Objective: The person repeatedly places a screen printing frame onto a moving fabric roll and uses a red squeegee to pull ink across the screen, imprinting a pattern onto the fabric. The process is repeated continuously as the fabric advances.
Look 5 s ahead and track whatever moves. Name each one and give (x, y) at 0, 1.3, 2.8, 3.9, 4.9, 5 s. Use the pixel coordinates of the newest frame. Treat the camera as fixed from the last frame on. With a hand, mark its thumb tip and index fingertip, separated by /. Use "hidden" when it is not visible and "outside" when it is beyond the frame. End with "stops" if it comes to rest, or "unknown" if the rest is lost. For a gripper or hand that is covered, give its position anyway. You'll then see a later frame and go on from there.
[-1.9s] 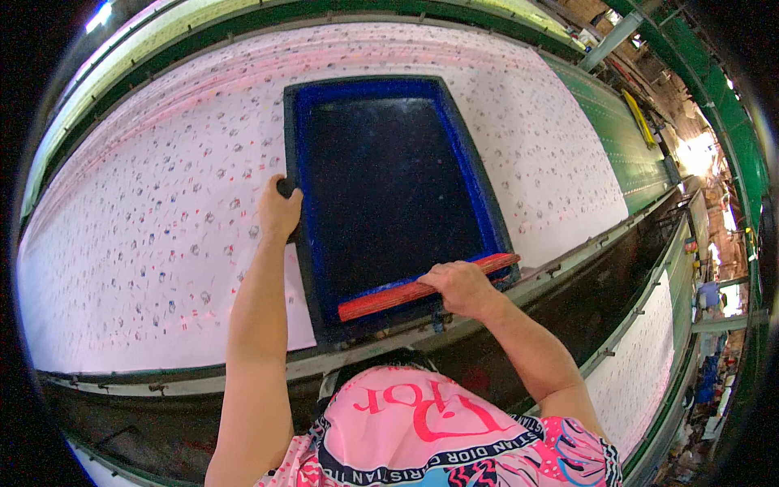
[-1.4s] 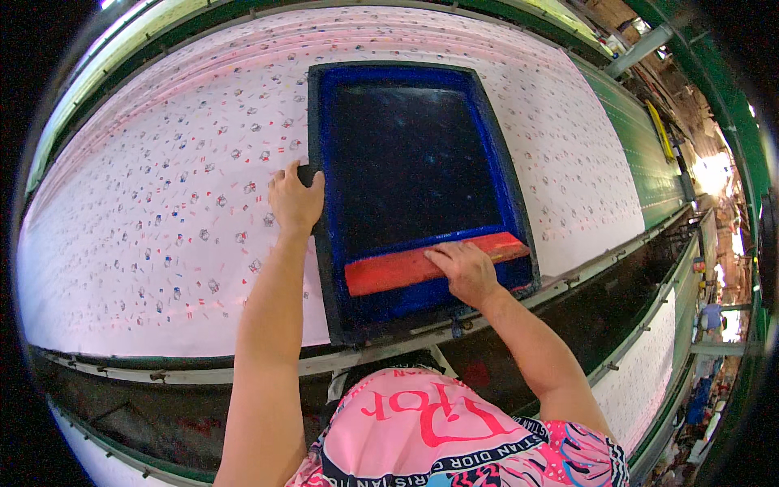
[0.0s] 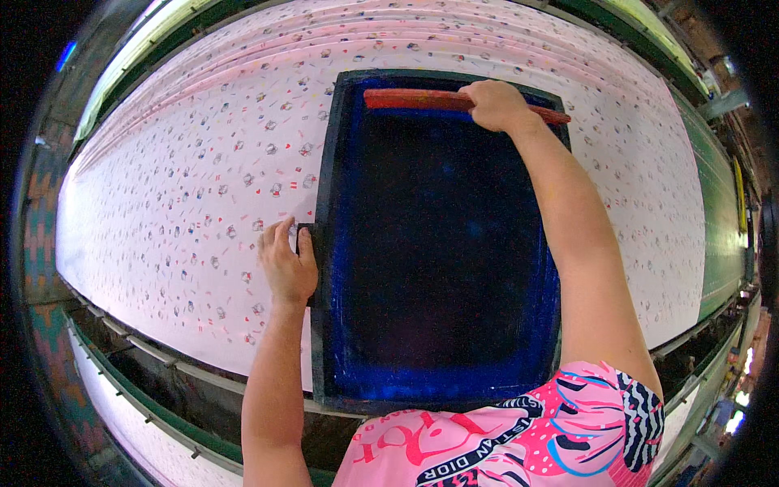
blue-inked screen printing frame: (438, 241) (453, 261) (474, 252) (667, 255) (647, 248) (645, 248)
red squeegee: (466, 102) (447, 389) (451, 396) (651, 346) (635, 341) (658, 341)
left hand: (302, 230)/(290, 219) (332, 255)/(311, 251) (300, 258)/(292, 264) (606, 266)/(598, 261) (619, 268)/(609, 264) (614, 267)/(603, 262)
right hand: (475, 107)/(462, 101) (433, 402)/(439, 384) (586, 332)/(581, 302) (698, 288)/(690, 277) (676, 329)/(684, 310) (661, 355)/(664, 340)

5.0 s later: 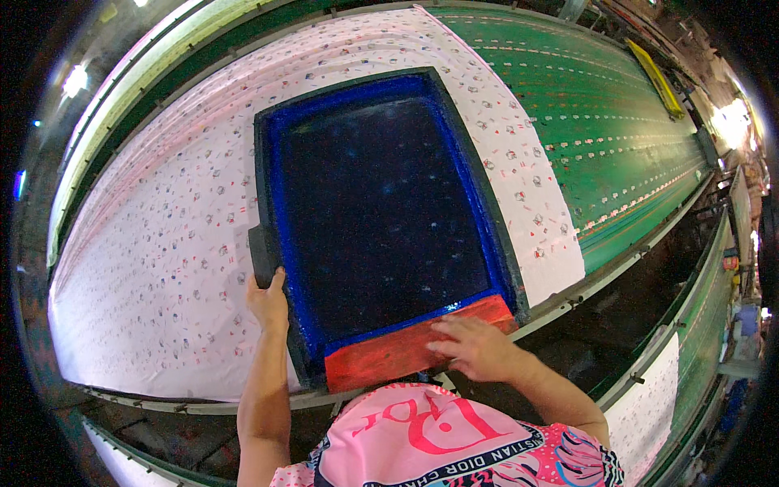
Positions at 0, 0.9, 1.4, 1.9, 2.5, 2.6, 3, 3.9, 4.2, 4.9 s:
blue-inked screen printing frame: (377, 219) (375, 230) (375, 220) (368, 217) (363, 207) (365, 210) (374, 220) (384, 225) (390, 217) (387, 217)
red squeegee: (420, 345) (420, 344) (394, 279) (354, 134) (354, 100) (356, 99) (365, 144) (419, 323) (423, 336) (418, 338)
left hand: (280, 271)/(270, 271) (279, 230)/(266, 215) (275, 228)/(265, 219) (257, 237)/(252, 234) (256, 242)/(250, 238) (255, 242)/(250, 237) (253, 236)/(250, 234) (275, 240)/(259, 239) (282, 250)/(269, 255) (267, 264)/(257, 272)
right hand: (453, 362)/(431, 341) (438, 351)/(415, 335) (405, 284)/(383, 270) (357, 138)/(348, 135) (360, 99)/(346, 97) (362, 101)/(351, 100) (371, 148)/(361, 148) (416, 336)/(408, 323) (415, 365)/(413, 337) (504, 264)/(508, 234)

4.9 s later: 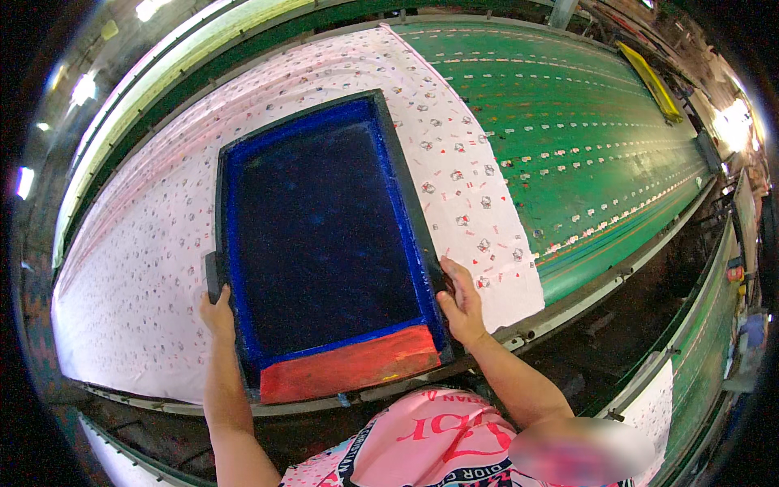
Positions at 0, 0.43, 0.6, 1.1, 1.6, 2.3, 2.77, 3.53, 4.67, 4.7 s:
blue-inked screen printing frame: (323, 246) (324, 243) (317, 247) (223, 346) (224, 440) (309, 279) (613, 205) (695, 361) (619, 468) (618, 468)
red squeegee: (351, 365) (348, 368) (343, 371) (307, 442) (334, 474) (387, 387) (569, 318) (670, 329) (620, 414) (619, 415)
left hand: (226, 286)/(220, 292) (228, 285)/(224, 290) (214, 289)/(212, 292) (162, 422)/(158, 421) outside (221, 296)/(197, 297) (540, 128)/(497, 101) (716, 265)/(713, 250) (663, 414)/(665, 412) (661, 415)/(663, 413)
right hand: (437, 295)/(444, 262) (472, 285)/(449, 255) (473, 285)/(447, 250) (339, 336)/(314, 309) (280, 396)/(260, 380) (463, 298)/(444, 265) (664, 293)/(663, 271) (679, 411)/(678, 412) outside outside

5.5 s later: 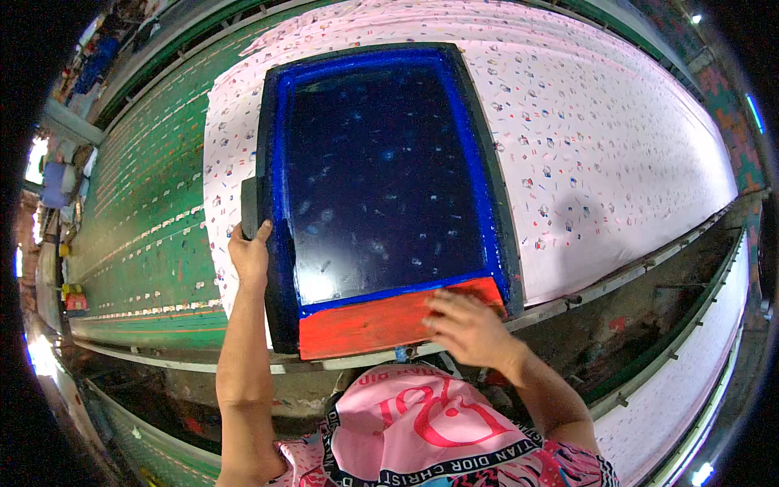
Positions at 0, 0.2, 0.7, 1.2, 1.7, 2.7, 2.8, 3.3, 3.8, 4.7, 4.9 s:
blue-inked screen printing frame: (383, 192) (386, 193) (384, 194) (377, 198) (373, 192) (364, 172) (363, 176) (373, 194) (384, 199) (387, 183) (391, 181)
red squeegee: (402, 321) (405, 319) (400, 304) (400, 325) (379, 220) (368, 63) (366, 64) (376, 157) (404, 296) (397, 316) (401, 317)
left hand: (267, 222)/(259, 220) (266, 199)/(251, 191) (279, 183)/(271, 171) (277, 183)/(269, 171) (256, 176)/(252, 172) (234, 191)/(240, 195) (232, 193)/(240, 197) (238, 189)/(237, 176) (256, 186)/(242, 181) (249, 216)/(242, 223) (250, 221)/(243, 225)
right hand: (439, 336)/(430, 314) (435, 342)/(423, 324) (405, 315)/(392, 294) (410, 328)/(390, 314) (388, 226)/(370, 213) (372, 66)/(360, 62) (370, 69)/(361, 65) (381, 162)/(372, 159) (407, 301)/(391, 290) (484, 258)/(489, 223) (483, 238)/(491, 205)

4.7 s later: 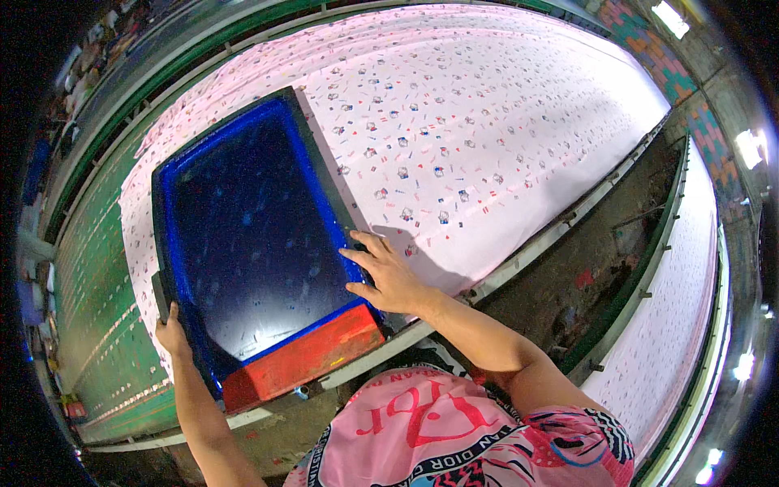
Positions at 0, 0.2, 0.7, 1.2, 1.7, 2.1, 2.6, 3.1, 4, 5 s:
blue-inked screen printing frame: (258, 243) (262, 240) (264, 239) (328, 189) (466, 128) (499, 120) (479, 137) (490, 140) (499, 133) (483, 126)
red squeegee: (304, 359) (308, 359) (310, 366) (377, 310) (522, 226) (553, 208) (538, 227) (555, 201) (537, 186) (438, 56)
left hand: (172, 303)/(171, 309) (174, 306)/(172, 311) (175, 311)/(171, 312) (204, 266)/(204, 268) (362, 185)/(347, 188) (420, 169)/(408, 171) (428, 169)/(416, 173) (432, 172)/(419, 180) (435, 160)/(414, 158) (430, 177)/(413, 176)
right hand: (348, 287)/(343, 252) (347, 267)/(345, 233) (364, 245)/(360, 228) (437, 171)/(427, 150) (548, 135)/(536, 128) (572, 135)/(560, 130) (567, 157)/(563, 138) (569, 209)/(554, 196) (543, 191)/(527, 180) (443, 61)/(429, 57)

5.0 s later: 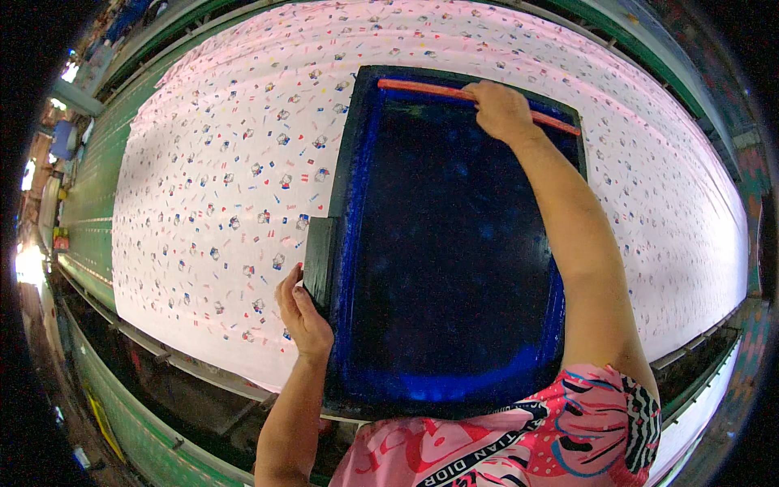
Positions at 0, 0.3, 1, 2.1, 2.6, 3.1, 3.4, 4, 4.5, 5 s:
blue-inked screen printing frame: (453, 243) (452, 243) (456, 270) (441, 234) (476, 261) (489, 255) (570, 264) (660, 268) (672, 271) (643, 265)
red squeegee: (478, 97) (485, 101) (471, 282) (414, 361) (451, 397) (456, 403) (538, 389) (641, 363) (657, 357) (630, 359)
left hand: (297, 286)/(297, 266) (297, 287)/(299, 268) (318, 262)/(310, 249) (308, 247)/(287, 250) (313, 261)/(301, 266) (308, 258)/(301, 258) (391, 254)/(380, 248) (595, 280)/(584, 272) (623, 288)/(611, 280) (614, 285)/(601, 283)
right hand: (482, 108)/(465, 93) (488, 107)/(474, 94) (473, 291)/(458, 275) (529, 368)/(546, 342) (569, 325)/(576, 305) (593, 330)/(586, 306) (641, 313)/(643, 287) (686, 304)/(684, 291) (693, 306)/(690, 294) (666, 360)/(670, 345)

